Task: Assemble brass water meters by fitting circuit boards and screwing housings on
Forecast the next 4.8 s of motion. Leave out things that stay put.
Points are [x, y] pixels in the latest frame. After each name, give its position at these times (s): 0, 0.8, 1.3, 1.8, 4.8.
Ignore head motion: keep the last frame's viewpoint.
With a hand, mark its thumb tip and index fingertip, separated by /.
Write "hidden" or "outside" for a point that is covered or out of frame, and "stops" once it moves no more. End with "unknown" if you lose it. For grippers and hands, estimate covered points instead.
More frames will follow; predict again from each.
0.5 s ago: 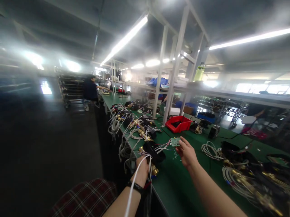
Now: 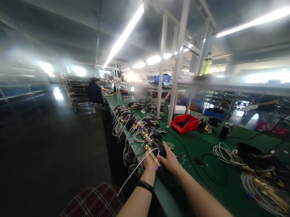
brass water meter with black housing and cables: [155, 152] [151, 146] [152, 140] [156, 141] [156, 141]
black corded electric screwdriver: outside outside outside outside [252, 214]
right hand: [159, 156]/[166, 140] [163, 159]/[160, 143] [184, 205]/[182, 182] outside unknown

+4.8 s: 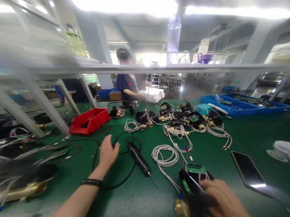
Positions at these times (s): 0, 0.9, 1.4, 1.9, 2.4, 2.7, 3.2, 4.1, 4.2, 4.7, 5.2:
brass water meter with black housing and cables: [195, 196] outside [201, 193] [176, 188] [179, 191] [178, 193] [180, 194] [179, 200] [179, 203] [179, 214] outside
green circuit board with display: [195, 169] [201, 168] [205, 166] [174, 168] [175, 165] [175, 176] [168, 163] [162, 153] [162, 154] [170, 176] [170, 190]
left hand: [118, 143]/[112, 135] outside outside [172, 192]/[165, 168] [173, 195]/[161, 167] [174, 195]/[169, 170] [174, 194]/[173, 183] [168, 210]/outside [168, 210]/outside outside outside/[179, 206]

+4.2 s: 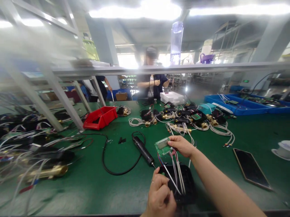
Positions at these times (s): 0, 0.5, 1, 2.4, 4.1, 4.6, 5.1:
brass water meter with black housing and cables: [177, 184] [177, 194] [159, 198] [183, 171] [188, 171] stops
green circuit board with display: [164, 146] [170, 162] [169, 169] [177, 152] stops
left hand: [168, 189]/[169, 199] [162, 203]/[166, 205] [179, 206]/[176, 186] [179, 169]/[176, 162] [185, 187]/[188, 176] unknown
right hand: [167, 144]/[166, 145] [176, 161]/[178, 169] [175, 179]/[177, 184] [194, 172]/[190, 168] [176, 190]/[176, 185] [173, 186]/[170, 183] [193, 203]/[184, 204]

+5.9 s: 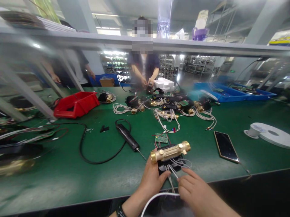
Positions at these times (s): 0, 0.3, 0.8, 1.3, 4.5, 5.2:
brass water meter with black housing and cables: [170, 155] [171, 155] [170, 155] [170, 155] [163, 159] [165, 158]
small black plastic cable clamp: hidden hidden hidden hidden [115, 192] [161, 171]
left hand: [166, 170]/[161, 151] [166, 170]/[161, 152] [168, 170]/[161, 151] [168, 168]/[160, 150] [162, 165]/[157, 157] [163, 175]/[156, 154]
right hand: [184, 194]/[177, 198] [173, 195]/[172, 200] [178, 174]/[171, 171] [182, 176]/[175, 171] [112, 207]/[112, 205] [163, 178]/[158, 173]

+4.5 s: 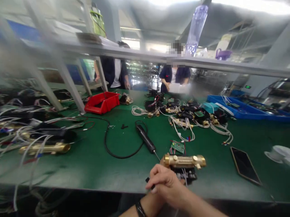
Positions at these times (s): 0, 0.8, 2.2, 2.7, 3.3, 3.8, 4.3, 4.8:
small black plastic cable clamp: [150, 183] [182, 176] hidden hidden hidden hidden hidden hidden
left hand: [183, 169]/[177, 162] [181, 180]/[175, 158] unknown
right hand: [150, 194]/[146, 193] [184, 182]/[179, 177] [135, 136]/[131, 138] [117, 133]/[122, 136] [149, 144]/[148, 145] [187, 177]/[187, 185] [185, 179]/[184, 185] [188, 151]/[188, 148]

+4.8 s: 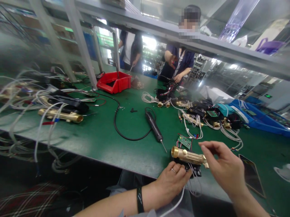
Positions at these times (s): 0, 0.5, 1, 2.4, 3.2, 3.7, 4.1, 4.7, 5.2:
brass water meter with black housing and cables: [188, 159] [184, 158] [188, 158] [186, 157] [182, 156] stops
black corded electric screwdriver: [154, 127] [153, 126] [259, 150] [240, 156] [229, 158] [223, 160] [265, 151] [289, 164] [280, 163]
left hand: [186, 181]/[193, 171] [187, 180]/[191, 171] [185, 181]/[193, 170] [186, 180]/[193, 170] [114, 115]/[111, 116] [115, 118]/[115, 121] [174, 179]/[171, 174] [184, 181]/[178, 169] [183, 181]/[177, 171]
right hand: [204, 148]/[204, 145] [145, 122]/[152, 120] [242, 144]/[248, 128] [210, 155]/[214, 149] unknown

